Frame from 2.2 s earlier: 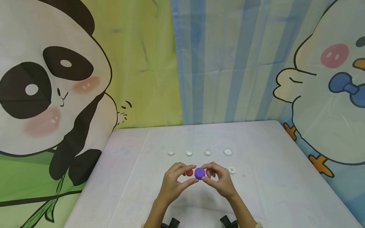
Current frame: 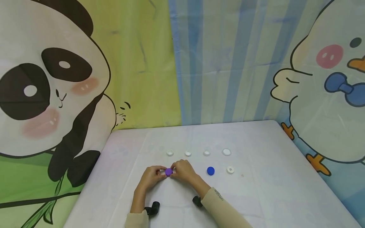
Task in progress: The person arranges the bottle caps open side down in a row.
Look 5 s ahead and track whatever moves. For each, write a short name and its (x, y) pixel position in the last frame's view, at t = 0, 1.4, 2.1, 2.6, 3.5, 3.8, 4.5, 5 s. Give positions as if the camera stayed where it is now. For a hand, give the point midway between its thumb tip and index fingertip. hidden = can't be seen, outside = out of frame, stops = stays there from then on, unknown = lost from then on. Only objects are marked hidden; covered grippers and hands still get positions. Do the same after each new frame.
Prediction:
white bottle cap with blue logo: (170, 153) (169, 152) (170, 147) (172, 144) (184, 164) (186, 168) stops
left hand: (165, 174) (167, 154) (168, 149) (170, 147) (182, 168) stops
right hand: (169, 174) (171, 154) (171, 149) (173, 147) (186, 169) (187, 171) (187, 168) (189, 169)

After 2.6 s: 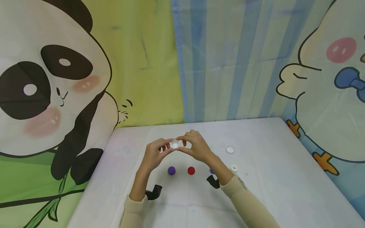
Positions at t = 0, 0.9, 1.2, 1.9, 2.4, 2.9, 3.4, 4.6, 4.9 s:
white bottle cap with blue logo: (175, 144) (187, 166) (190, 169) (189, 166) (190, 167) (191, 170) (193, 169) (180, 147) (177, 147)
left hand: (173, 146) (184, 168) (186, 169) (185, 168) (186, 169) (188, 171) (190, 172) (177, 149) (174, 148)
right hand: (175, 146) (189, 169) (190, 171) (190, 168) (192, 168) (193, 169) (194, 170) (180, 149) (177, 148)

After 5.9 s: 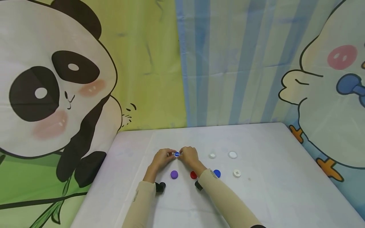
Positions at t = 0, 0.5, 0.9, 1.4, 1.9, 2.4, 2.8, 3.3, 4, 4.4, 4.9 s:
white bottle cap with green print: (194, 155) (194, 155) (194, 155) (195, 155) (196, 153) (203, 161) (206, 176) (207, 180) (208, 178) (208, 178) (204, 171)
left hand: (174, 155) (177, 150) (190, 153) (193, 155) (193, 153) (198, 162) (199, 177) (202, 181) (202, 178) (201, 180) (199, 173)
right hand: (177, 156) (186, 149) (193, 154) (194, 156) (195, 154) (202, 162) (204, 177) (206, 181) (207, 180) (207, 180) (209, 176)

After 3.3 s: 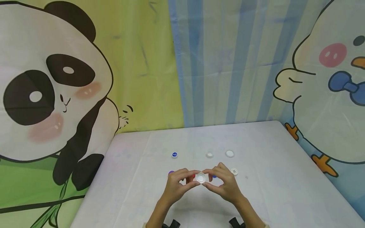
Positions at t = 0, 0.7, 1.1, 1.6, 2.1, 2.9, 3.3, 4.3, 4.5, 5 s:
white bottle cap with green print: (201, 178) (202, 177) (203, 177) (198, 170) (201, 175) (201, 178) (202, 171) (198, 164) (196, 156) (191, 150)
left hand: (198, 180) (198, 177) (197, 179) (195, 173) (198, 178) (198, 180) (197, 177) (195, 166) (192, 158) (188, 152)
right hand: (202, 180) (203, 178) (203, 179) (206, 175) (206, 180) (202, 180) (204, 175) (199, 166) (196, 158) (191, 152)

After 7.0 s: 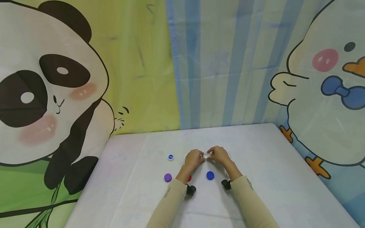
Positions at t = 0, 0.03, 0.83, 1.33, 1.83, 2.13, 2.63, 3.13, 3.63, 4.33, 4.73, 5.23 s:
plain white bottle cap: (206, 156) (206, 156) (208, 154) (207, 168) (207, 172) (207, 172) (206, 173) (204, 172) (204, 172) (206, 175) (206, 174) (206, 172)
left hand: (203, 157) (203, 157) (204, 155) (203, 170) (203, 174) (201, 172) (202, 175) stops
right hand: (206, 157) (206, 157) (208, 155) (208, 170) (208, 174) stops

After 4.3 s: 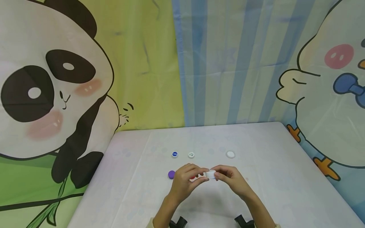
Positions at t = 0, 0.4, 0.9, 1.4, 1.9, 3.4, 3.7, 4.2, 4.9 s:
plain white bottle cap: (210, 174) (210, 173) (211, 171) (215, 153) (214, 153) hidden hidden hidden hidden
left hand: (207, 176) (206, 175) (207, 174) (211, 156) (210, 155) (221, 153) (227, 155) (226, 158) (228, 150)
right hand: (211, 174) (212, 174) (211, 173) (216, 156) (213, 155) (230, 151) (232, 154) (232, 156) (233, 152)

